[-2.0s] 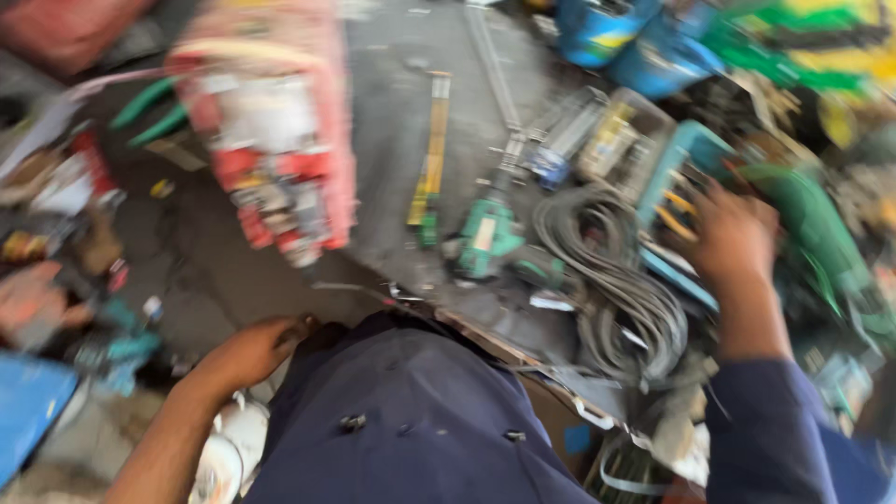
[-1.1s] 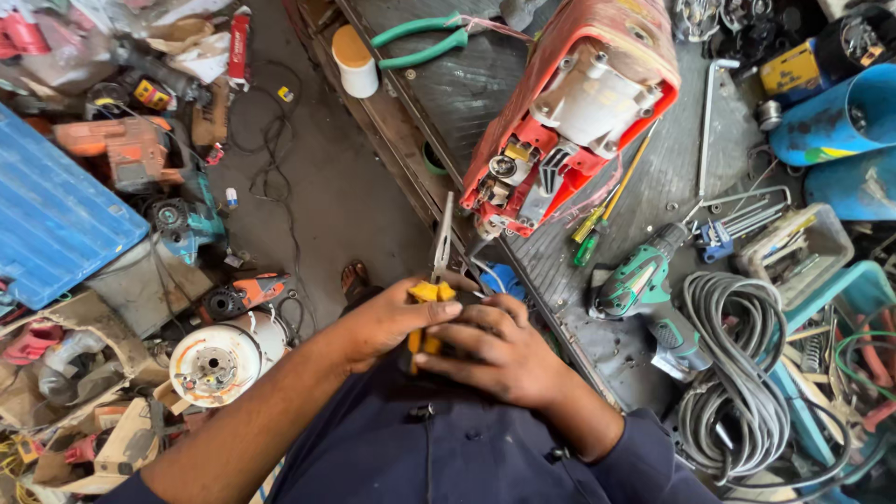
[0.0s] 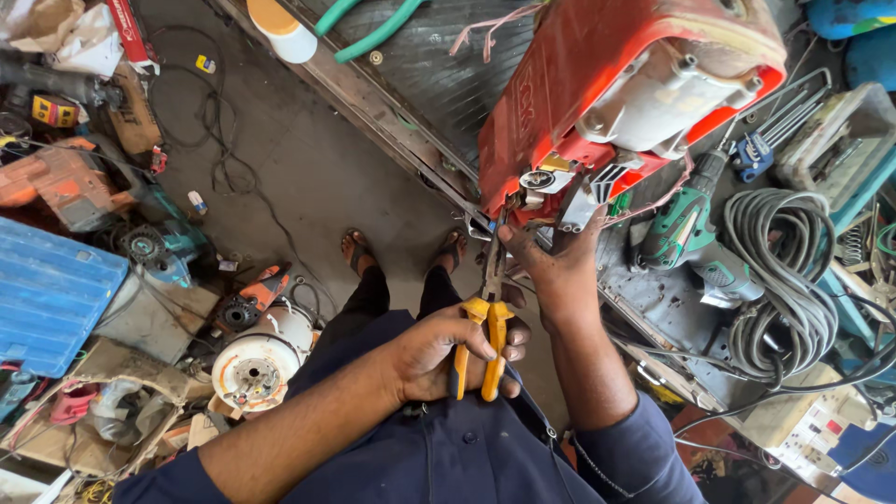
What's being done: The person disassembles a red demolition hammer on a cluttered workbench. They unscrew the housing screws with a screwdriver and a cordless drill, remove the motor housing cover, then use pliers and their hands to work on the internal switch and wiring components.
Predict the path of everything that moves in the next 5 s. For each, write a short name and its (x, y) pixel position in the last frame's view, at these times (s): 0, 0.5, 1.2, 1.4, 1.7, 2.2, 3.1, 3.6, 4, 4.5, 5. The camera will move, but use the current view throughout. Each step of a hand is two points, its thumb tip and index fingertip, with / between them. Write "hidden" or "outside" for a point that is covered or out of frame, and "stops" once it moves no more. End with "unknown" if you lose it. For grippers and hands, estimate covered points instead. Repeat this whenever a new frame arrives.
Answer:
yellow-handled long-nose pliers: (486, 305) (490, 309) (498, 320) (506, 326) (503, 304) (506, 305) (476, 308) (390, 281) (407, 272) (560, 252) (580, 237)
red demolition hammer: (630, 91) (633, 98) (630, 93) (631, 93) (633, 100) (635, 102) (631, 99) (637, 103) (643, 109) (653, 105) (693, 126)
left hand: (489, 351)/(520, 311) (504, 309)/(515, 316) (521, 344)/(533, 313) (526, 360)/(539, 309) (523, 333)/(534, 298) (524, 330)/(537, 301) (503, 332)/(508, 317) (413, 305)/(411, 266) (429, 287)/(425, 259) (582, 281)/(584, 252) (600, 278)/(604, 227)
right hand: (508, 232)/(563, 189) (509, 228)/(551, 190) (516, 243)/(492, 217) (525, 241)/(492, 223) (516, 235)/(492, 227) (515, 233)/(493, 226) (529, 256)/(498, 217) (556, 245)/(605, 227) (557, 223)/(608, 230) (571, 236)/(599, 241) (570, 229)/(603, 239)

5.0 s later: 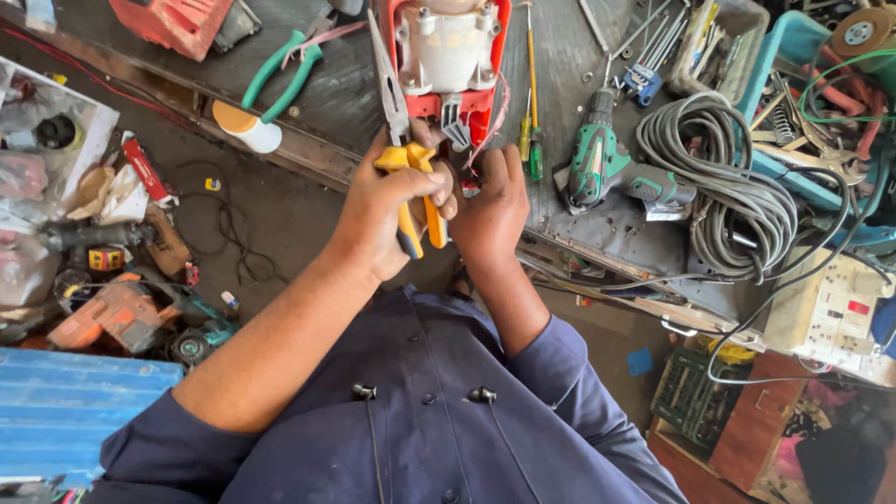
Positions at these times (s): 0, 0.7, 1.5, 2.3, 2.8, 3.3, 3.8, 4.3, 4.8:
yellow-handled long-nose pliers: (405, 154) (382, 189) (385, 243) (356, 239) (391, 217) (419, 169) (389, 184) (377, 207) (379, 191)
red demolition hammer: (445, 49) (446, 56) (444, 79) (450, 62) stops
grey switch on the power cord: hidden (483, 189) hidden hidden (465, 157) (477, 160) (468, 185) (479, 179) (474, 176)
left hand: (433, 180)/(422, 142) (411, 211)/(408, 177) (401, 274)/(396, 210) (373, 256)/(364, 207) (418, 229)/(415, 211) (451, 168)/(440, 153) (422, 189)/(408, 166) (371, 228)/(379, 185) (376, 205)/(383, 170)
right hand: (446, 172)/(472, 169) (454, 172)/(483, 174) (432, 158)/(473, 123) (439, 172)/(474, 113) (449, 160)/(488, 107) (460, 183)/(487, 147) (456, 199)/(480, 167) (466, 193)/(489, 133) (467, 195)/(484, 130)

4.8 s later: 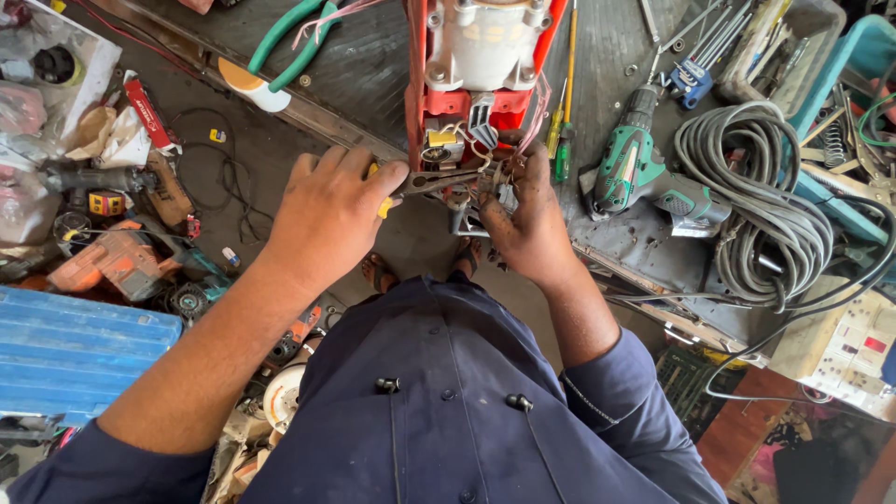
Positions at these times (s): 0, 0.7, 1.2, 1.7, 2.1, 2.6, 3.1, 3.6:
yellow-handled long-nose pliers: (392, 189) (400, 204) (398, 195) (393, 187) (400, 193) (341, 204) (324, 41) (335, 31)
grey switch on the power cord: (497, 182) (493, 176) (494, 182) (497, 181) (498, 182) (501, 211) (504, 205) (493, 216)
left hand: (388, 206)/(399, 170) (413, 211)/(405, 180) (389, 218)/(404, 172) (381, 212)/(402, 163) (403, 207)/(407, 167) (355, 224)/(349, 184) (329, 82)/(310, 6) (304, 199)/(308, 180)
right hand: (487, 201)/(515, 132) (453, 169)/(519, 135) (447, 191)/(517, 124) (455, 196)/(519, 126) (446, 193)/(518, 129) (466, 215)/(535, 157) (495, 234)/(516, 195) (478, 233)/(504, 220)

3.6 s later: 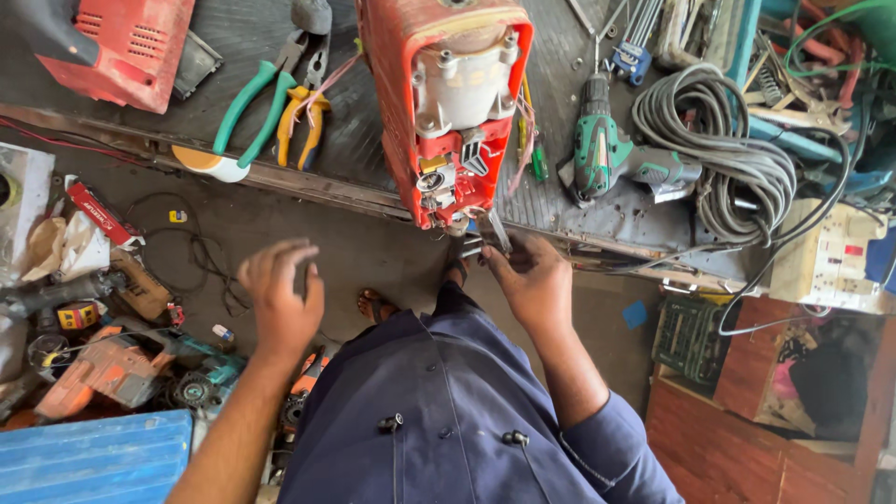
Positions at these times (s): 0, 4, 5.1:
right hand: (488, 252)/(507, 234) (563, 187)/(592, 167) outside

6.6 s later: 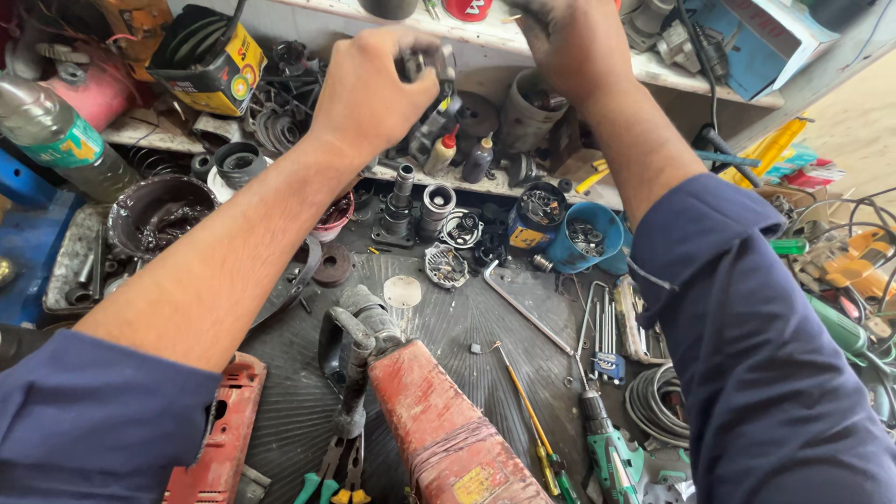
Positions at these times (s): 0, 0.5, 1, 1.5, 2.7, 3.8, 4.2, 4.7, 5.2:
spare switch with wired black trigger assembly: (427, 70) (543, 325) outside outside outside outside outside outside outside
left hand: (429, 72)/(432, 48) (467, 357)/(534, 306) outside outside outside outside outside outside outside
right hand: (524, 26)/(516, 7) (567, 328)/(579, 305) outside outside outside outside outside outside outside

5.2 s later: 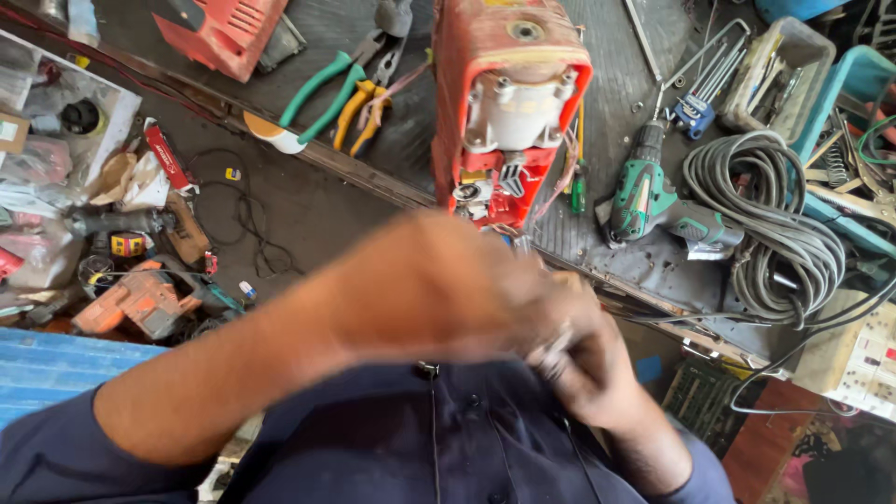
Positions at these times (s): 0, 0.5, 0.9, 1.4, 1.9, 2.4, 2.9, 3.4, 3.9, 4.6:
yellow-handled long-nose pliers: (371, 95) (379, 101) (217, 151) (289, 289) (481, 341) (566, 352) (541, 362) (535, 369) (549, 367) (552, 351)
spare switch with wired black trigger assembly: (549, 343) (543, 317) (487, 386) (446, 379) (585, 394) (676, 386) (627, 339) (617, 328) (623, 324) (639, 320)
left hand: (502, 330)/(528, 297) (355, 140)/(349, 103) (252, 210)/(239, 190) (316, 313)/(318, 294) (494, 366)/(496, 327) (582, 372)/(569, 338) (543, 386)/(532, 353) (542, 391)/(523, 362) (560, 388)/(539, 363) (565, 374)/(542, 340)
right hand: (531, 349)/(529, 301) (504, 315)/(523, 288) (451, 376)/(470, 350) (425, 394)/(450, 362) (608, 414)/(565, 328) (680, 406)/(644, 384) (614, 359)/(596, 322) (588, 352)/(608, 305) (603, 333)/(620, 312) (606, 339)/(631, 315)

